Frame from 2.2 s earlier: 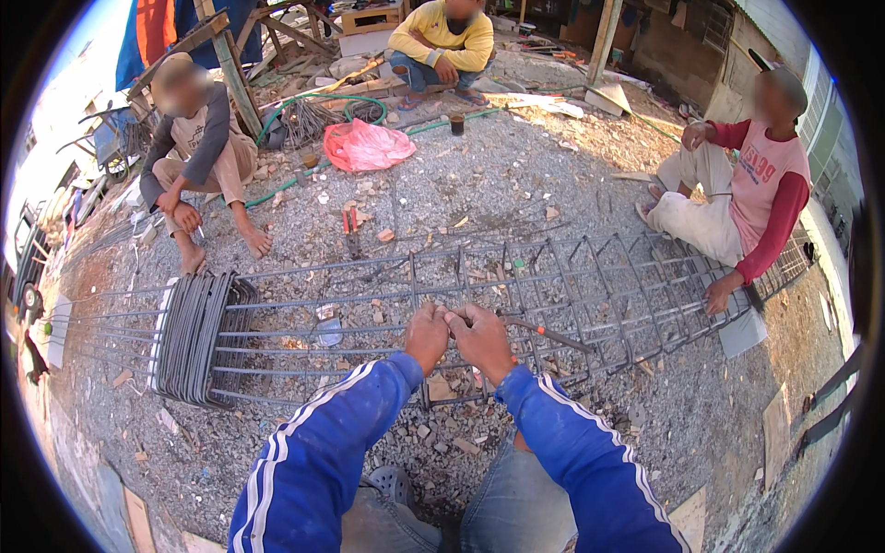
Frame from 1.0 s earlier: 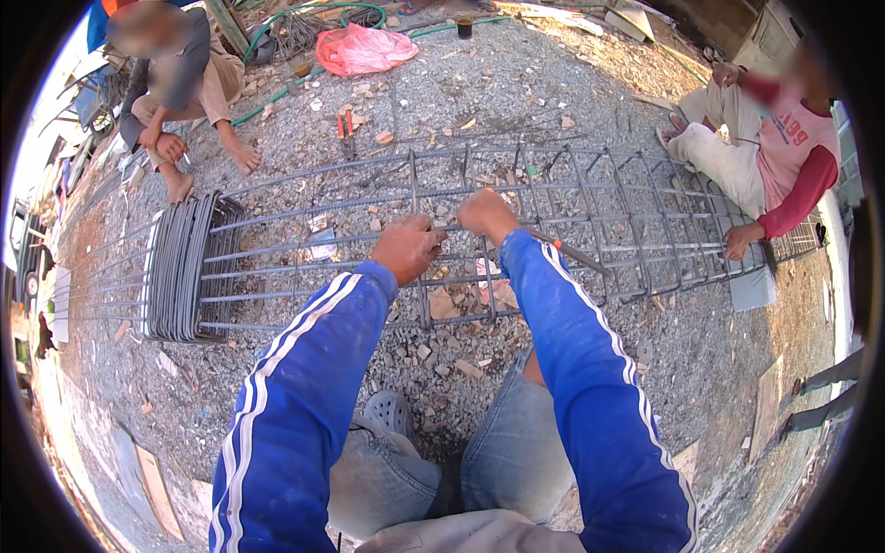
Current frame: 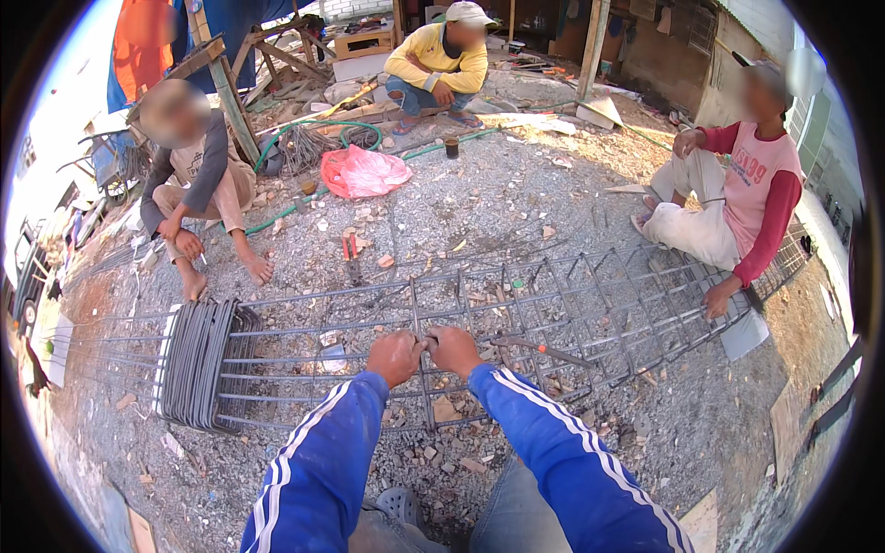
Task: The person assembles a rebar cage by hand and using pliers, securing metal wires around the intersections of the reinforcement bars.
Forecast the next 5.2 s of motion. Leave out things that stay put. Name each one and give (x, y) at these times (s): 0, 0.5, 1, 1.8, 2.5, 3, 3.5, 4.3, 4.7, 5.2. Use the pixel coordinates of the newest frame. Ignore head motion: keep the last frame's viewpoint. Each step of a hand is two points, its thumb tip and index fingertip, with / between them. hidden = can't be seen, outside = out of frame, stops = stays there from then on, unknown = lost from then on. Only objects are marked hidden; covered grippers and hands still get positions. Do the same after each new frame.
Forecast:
left hand: (424, 345)/(411, 349) (416, 337)/(406, 343) (414, 337)/(405, 346) (420, 344)/(414, 347) (431, 328)/(422, 350) (435, 330)/(429, 351) (434, 330)/(427, 349) (418, 324)/(423, 350) (427, 349)/(421, 354) (422, 350)/(417, 355)
right hand: (427, 340)/(431, 341) (422, 346)/(428, 348) (418, 348)/(432, 354) (418, 346)/(429, 352) (427, 357)/(434, 347) (425, 367)/(438, 353) (430, 365)/(438, 343) (423, 350)/(439, 351) (441, 355)/(447, 359) (430, 350)/(434, 340)

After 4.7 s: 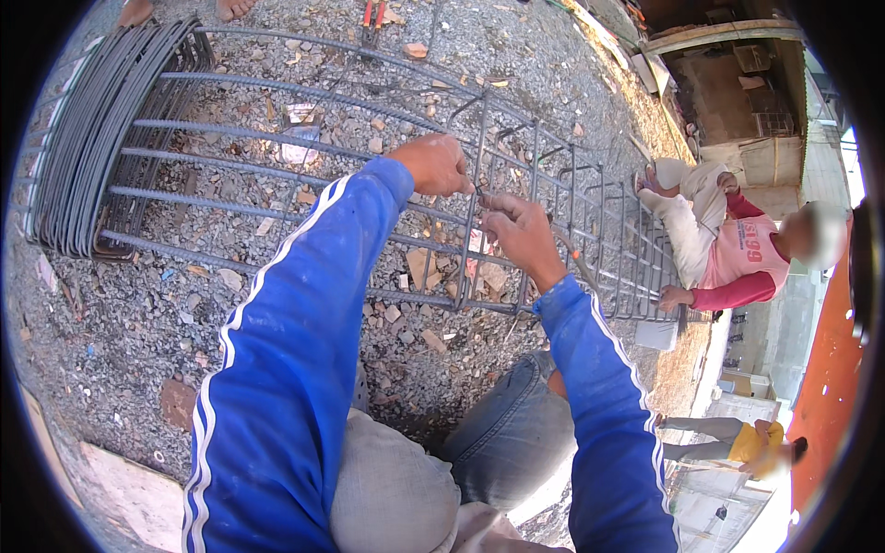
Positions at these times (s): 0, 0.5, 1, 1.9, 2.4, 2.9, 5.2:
long pliers with orange bands: (573, 253) (573, 253) (573, 253) (573, 253) (573, 253) (560, 254) (552, 230)
thin tie wire: (478, 194) (473, 189) (479, 186) (412, 166) (441, 174) (476, 189) (476, 189)
left hand: (468, 190)/(451, 190) (461, 188)/(448, 190) (461, 179)/(446, 176) (397, 168)/(385, 170) (433, 161)/(428, 149) (556, 263)/(529, 245) (515, 194)/(540, 201)
right hand: (488, 208)/(486, 215) (481, 196)/(492, 186) (505, 185)/(503, 206) (596, 471)/(598, 447) (618, 402)/(623, 362) (566, 270)/(573, 259) (597, 259)/(591, 281)

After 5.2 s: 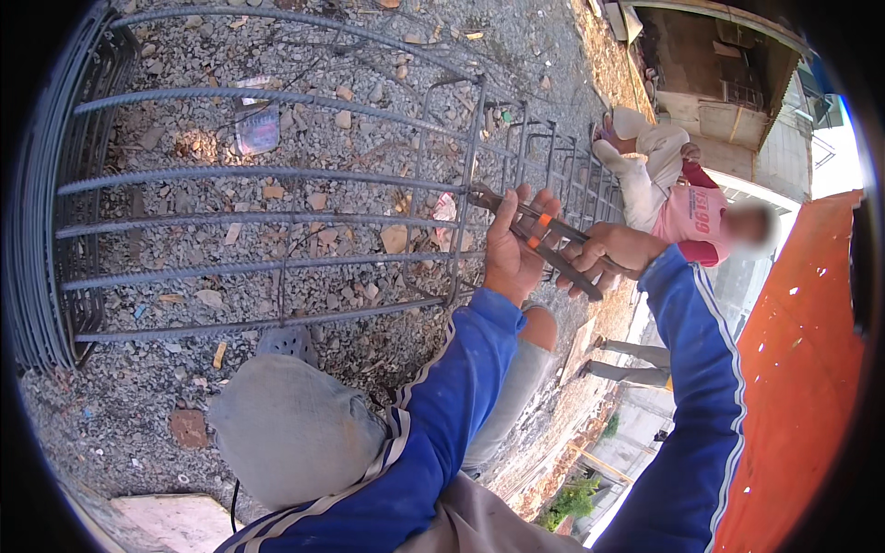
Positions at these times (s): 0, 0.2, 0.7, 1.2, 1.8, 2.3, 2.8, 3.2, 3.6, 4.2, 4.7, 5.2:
long pliers with orange bands: (538, 231) (537, 228) (533, 209) (538, 223) (539, 234) (532, 229) (540, 227) (533, 221) (535, 234) (541, 218) (551, 218) (522, 232)
left hand: (504, 191)/(527, 197) (500, 172)/(521, 186) (504, 178)/(522, 193) (517, 195)/(522, 199) (517, 183)/(535, 191) (504, 189)/(523, 202) (510, 183)/(528, 188) (511, 182)/(526, 191) (520, 190)/(539, 195) (526, 171)/(534, 195) (551, 186)/(550, 207) (623, 262)/(594, 220)
right hand: (577, 266)/(566, 275) (577, 237)/(573, 239) (558, 239)/(562, 208) (558, 246)/(556, 235) (562, 275)/(576, 263) (543, 250)/(558, 231) (559, 252)/(570, 228) (551, 238)/(557, 218) (548, 278)/(564, 281) (575, 243)/(582, 224) (561, 269)/(558, 279) (527, 257)/(555, 235)

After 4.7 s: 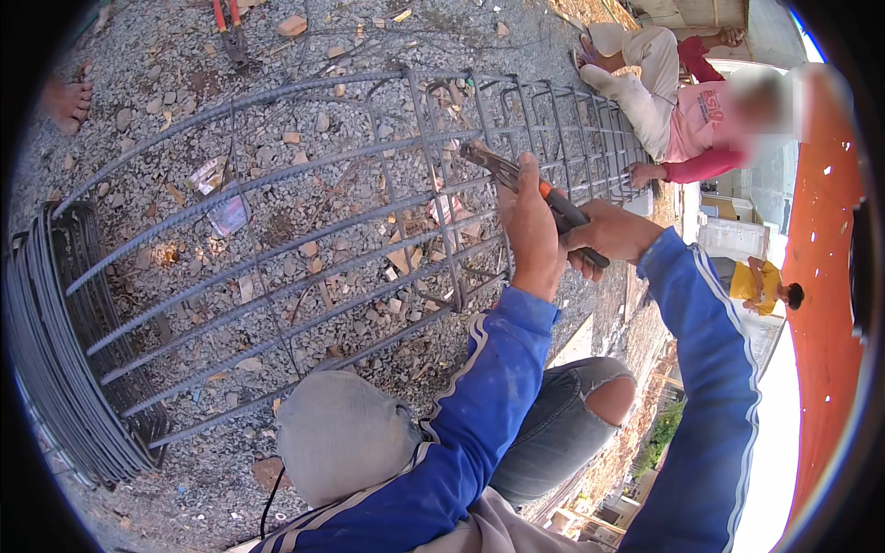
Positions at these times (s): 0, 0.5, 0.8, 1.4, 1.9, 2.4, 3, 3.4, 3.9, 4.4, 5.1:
long pliers with orange bands: (541, 191) (518, 212) stops
long thin tie wire: (270, 297) (270, 297) (270, 297) hidden hidden (237, 294) (265, 323) (291, 350) (371, 268) (416, 145) (427, 117)
left hand: (526, 160)/(534, 181) (632, 221)/(587, 181) (695, 345)/(700, 312) (645, 273)/(646, 252) (242, 305)/(215, 310) (255, 326)/(248, 324) (296, 363)/(269, 353) (271, 342)/(265, 332) (423, 328)/(382, 287) (449, 239)/(416, 209) (395, 209)/(384, 191)
right hand: (566, 245)/(569, 254) (530, 238)/(554, 204) (552, 329)/(538, 287) (519, 384)/(498, 359) (552, 435)/(541, 413) (467, 426)/(448, 384) (388, 400)/(373, 358) (373, 392)/(362, 343) (366, 214)/(340, 210) (404, 130)/(373, 115) (451, 139)/(449, 89)

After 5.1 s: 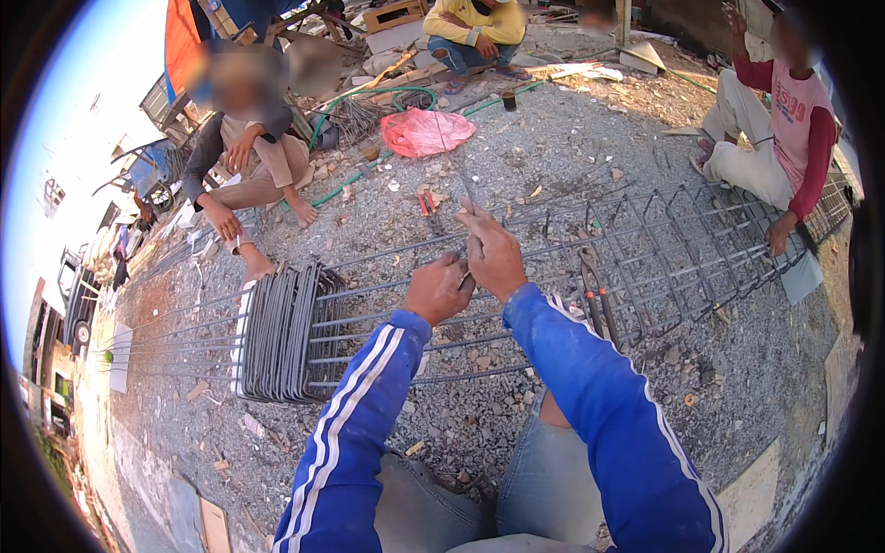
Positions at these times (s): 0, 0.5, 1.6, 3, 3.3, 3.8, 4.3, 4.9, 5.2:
long thin tie wire: (467, 228) (512, 200) (457, 152) (484, 260) (475, 265) (490, 234) (492, 232) (428, 244) (407, 257)
left hand: (471, 276)/(468, 269) (455, 187)/(448, 181) (388, 152)/(414, 157) (472, 264)/(470, 285) (468, 262)/(473, 274) (479, 247)/(493, 252) (493, 238)/(506, 223) (363, 193)/(384, 189) (331, 191)/(357, 188)
right hand: (476, 233)/(463, 213) (544, 200)/(543, 178) (505, 215)/(495, 211) (485, 269)/(493, 240) (483, 273)/(496, 264) (507, 228)/(506, 221) (500, 225)/(493, 210) (452, 279)/(446, 250) (431, 295)/(423, 272)

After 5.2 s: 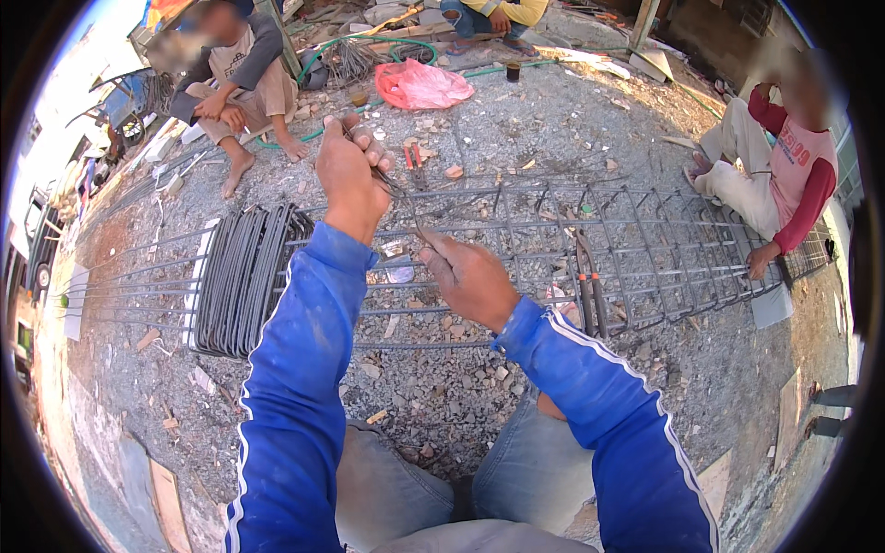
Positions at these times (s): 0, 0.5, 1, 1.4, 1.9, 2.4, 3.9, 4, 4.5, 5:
long thin tie wire: (408, 205) (424, 214) (442, 184) (520, 183) (586, 187) (551, 197) (562, 252) (554, 261) (545, 287) (538, 307)
rectangular steel stirrup: hidden hidden hidden hidden (293, 258) (270, 278) (447, 262) (453, 261) (447, 265) (441, 267)
left hand: (332, 117)/(362, 118) (346, 99)/(378, 118) (333, 97)/(377, 110) (362, 123)/(398, 138) (303, 259)/(295, 256) (269, 277)/(266, 277) (450, 240)/(435, 247) (459, 241)/(443, 246) (452, 239)/(437, 246) (452, 245)/(435, 249)
right hand: (429, 251)/(422, 225) (451, 243)/(450, 220) (495, 192)/(471, 189) (543, 172)/(515, 169) (596, 185)/(561, 187) (553, 199)/(523, 205) (574, 197)/(547, 204) (561, 202)/(535, 209) (540, 199)/(534, 167) (525, 219)/(515, 200)

